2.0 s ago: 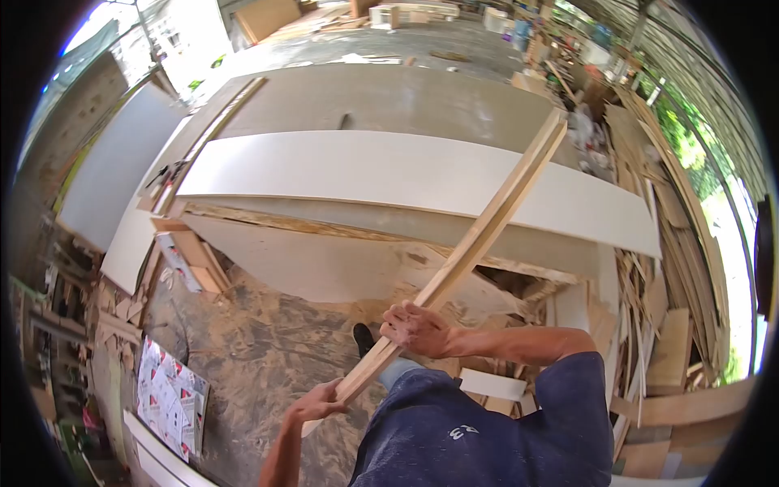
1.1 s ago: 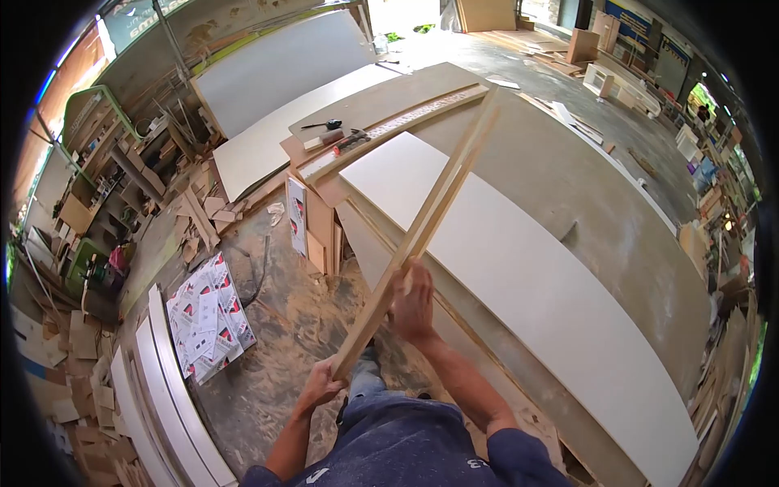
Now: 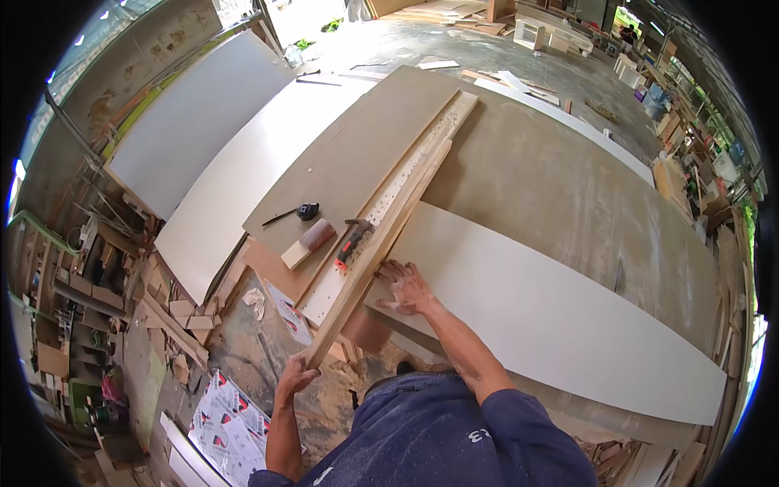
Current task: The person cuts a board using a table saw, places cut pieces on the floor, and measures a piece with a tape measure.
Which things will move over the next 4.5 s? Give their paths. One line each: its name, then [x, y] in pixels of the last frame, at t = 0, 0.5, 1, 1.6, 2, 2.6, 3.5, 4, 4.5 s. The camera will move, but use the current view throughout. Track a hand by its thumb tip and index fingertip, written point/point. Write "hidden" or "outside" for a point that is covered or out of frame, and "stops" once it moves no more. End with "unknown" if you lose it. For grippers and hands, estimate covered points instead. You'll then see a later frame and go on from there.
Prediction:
long wooden guide strip: [383, 241] [391, 229] [395, 224] [401, 228] [403, 221] [391, 238] [403, 223] stops
left hand: [318, 373]/[315, 356] [322, 352]/[312, 329] [329, 345]/[322, 326] [350, 310]/[344, 286] [361, 268]/[361, 250] [300, 348]/[298, 346] [325, 329]/[306, 321] [308, 315]/[300, 303] outside
right hand: [379, 305]/[379, 272] [382, 283]/[381, 266] [389, 284]/[389, 270] [388, 245]/[401, 235] [374, 268]/[384, 260] [370, 273]/[385, 259] [365, 276]/[382, 261] [397, 282]/[402, 275] [591, 360]/[588, 358]

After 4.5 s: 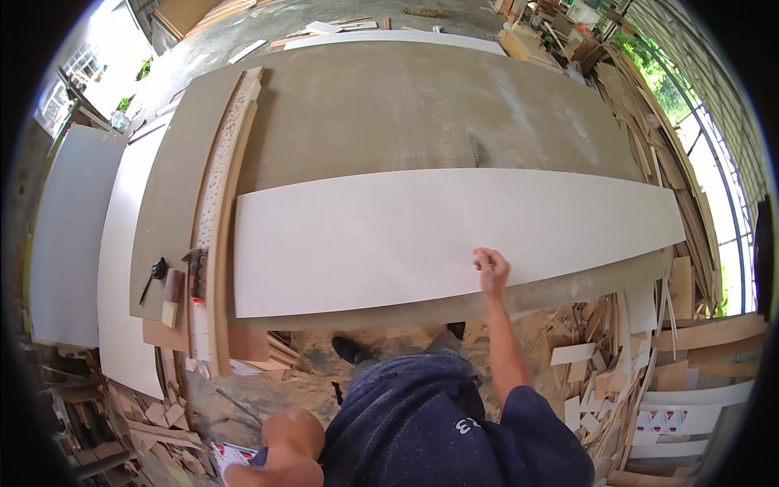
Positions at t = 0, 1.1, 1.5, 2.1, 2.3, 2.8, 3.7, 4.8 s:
long white laminated board: [469, 231] [446, 220] [437, 231] [430, 232] [432, 238] [483, 240] [472, 236] [547, 233]
right hand: [481, 251]/[476, 251] [550, 183]/[554, 171] [550, 192]/[555, 180] [550, 202]/[555, 187] [550, 202]/[555, 186] [594, 278]/[606, 287] [595, 276]/[599, 284] [636, 282]/[630, 287]

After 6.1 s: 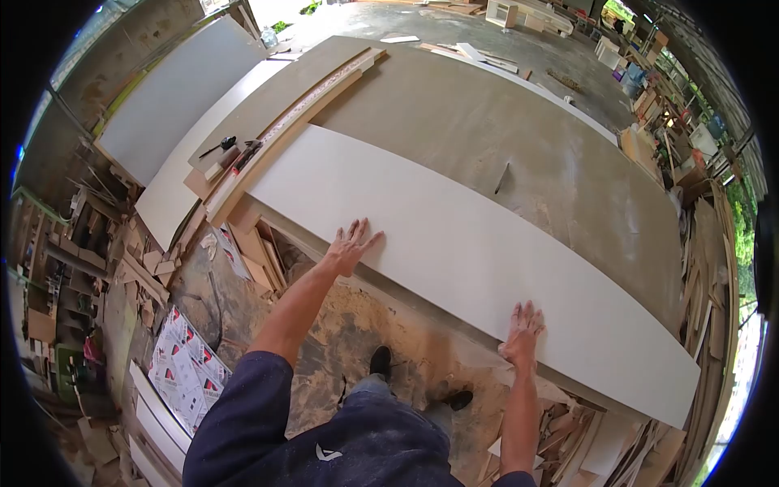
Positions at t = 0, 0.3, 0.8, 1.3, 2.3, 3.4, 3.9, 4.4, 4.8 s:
long white laminated board: [475, 256] [463, 250] [466, 245] [471, 241] [474, 237] [485, 231] [479, 233] [489, 227] [490, 227]
left hand: [344, 269]/[381, 231] [339, 257]/[379, 224] [336, 248]/[371, 209] [338, 247]/[374, 204] [345, 247]/[381, 204] [352, 228]/[388, 190] unknown
right hand: [505, 347]/[518, 304] [505, 346]/[520, 302] [514, 352]/[524, 299] [517, 348]/[525, 296] [528, 348]/[539, 295] [535, 334]/[542, 283] [539, 328]/[545, 277] [532, 322]/[544, 271] [522, 319]/[536, 268]

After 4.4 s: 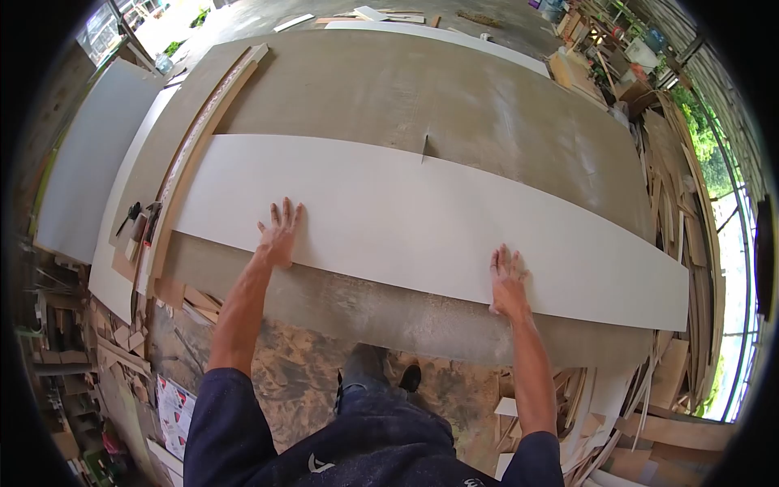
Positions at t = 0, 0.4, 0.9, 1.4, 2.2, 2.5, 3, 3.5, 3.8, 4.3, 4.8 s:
long white laminated board: [420, 223] [421, 222] [417, 211] [417, 201] [418, 195] [420, 190] [426, 187] [426, 181] [425, 176] [426, 171] [427, 163]
left hand: [281, 262]/[302, 204] [300, 266]/[322, 211] [299, 257]/[325, 204] [302, 248]/[327, 195] [305, 240]/[330, 186] [307, 236]/[332, 182] [307, 226]/[334, 175] [309, 221]/[335, 169] [311, 216]/[337, 166] [311, 209]/[339, 160] [314, 201]/[341, 153]
right hand: [496, 309]/[497, 252] [485, 310]/[487, 251] [490, 299]/[487, 242] [492, 290]/[488, 234] [494, 280]/[488, 224] [495, 273]/[489, 220] unknown

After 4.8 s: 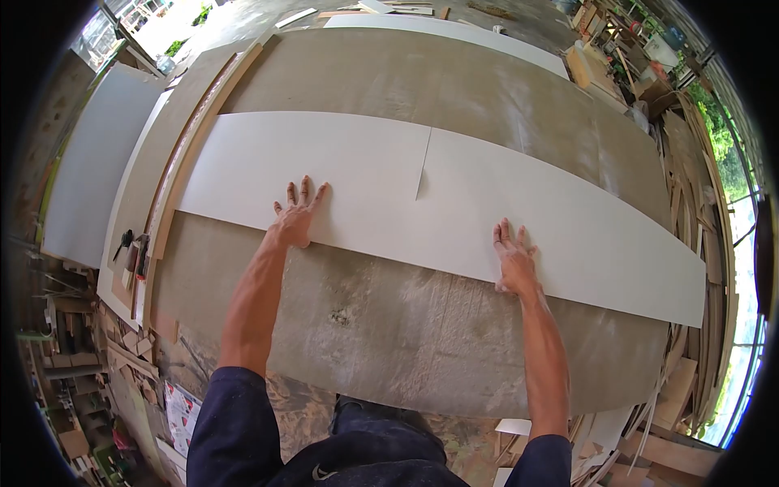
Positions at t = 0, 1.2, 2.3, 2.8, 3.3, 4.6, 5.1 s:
long wooden guide strip: [200, 141] [200, 141] [200, 141] [200, 141] [200, 141] [200, 141] [215, 83]
long white laminated board: [424, 197] [427, 172] [431, 153] [436, 146] [562, 176] [578, 184] [578, 184]
short white laminated panel: hidden hidden hidden hidden [326, 128] [314, 92] [310, 94]
left hand: [297, 241]/[325, 184] [303, 218]/[332, 163] [306, 201]/[337, 150] [309, 194]/[339, 144] [311, 187]/[341, 138] [302, 112]/[301, 100] [195, 152]/[187, 149]
right hand: [503, 288]/[497, 227] [505, 268]/[499, 205] [510, 249]/[501, 190] [510, 243]/[501, 185] [511, 241]/[503, 181] [481, 124]/[482, 118] [437, 103]/[450, 109]

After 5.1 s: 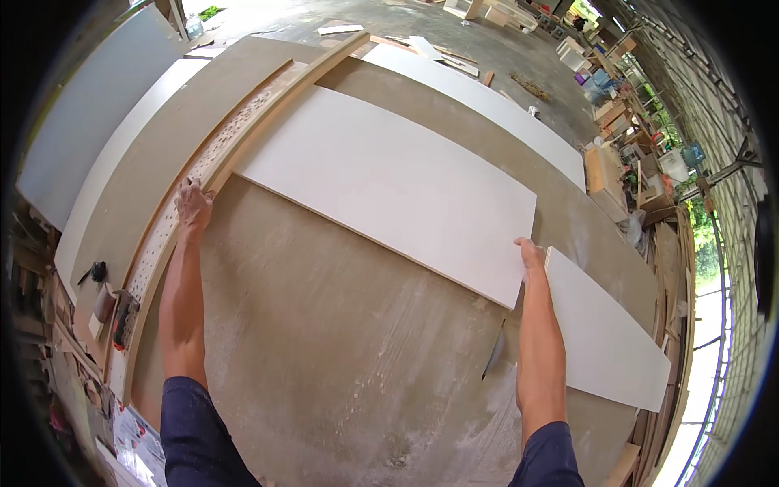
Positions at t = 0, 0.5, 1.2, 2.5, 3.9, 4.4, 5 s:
long wooden guide strip: [274, 111] [231, 151] [168, 268] [145, 312] stops
short white laminated panel: [402, 189] [447, 245] outside outside outside outside outside
left hand: [210, 192]/[199, 181] [167, 275]/[153, 262] [132, 407]/[120, 402] outside outside outside outside
right hand: [519, 240]/[522, 244] [578, 317]/[568, 290] outside outside outside outside outside

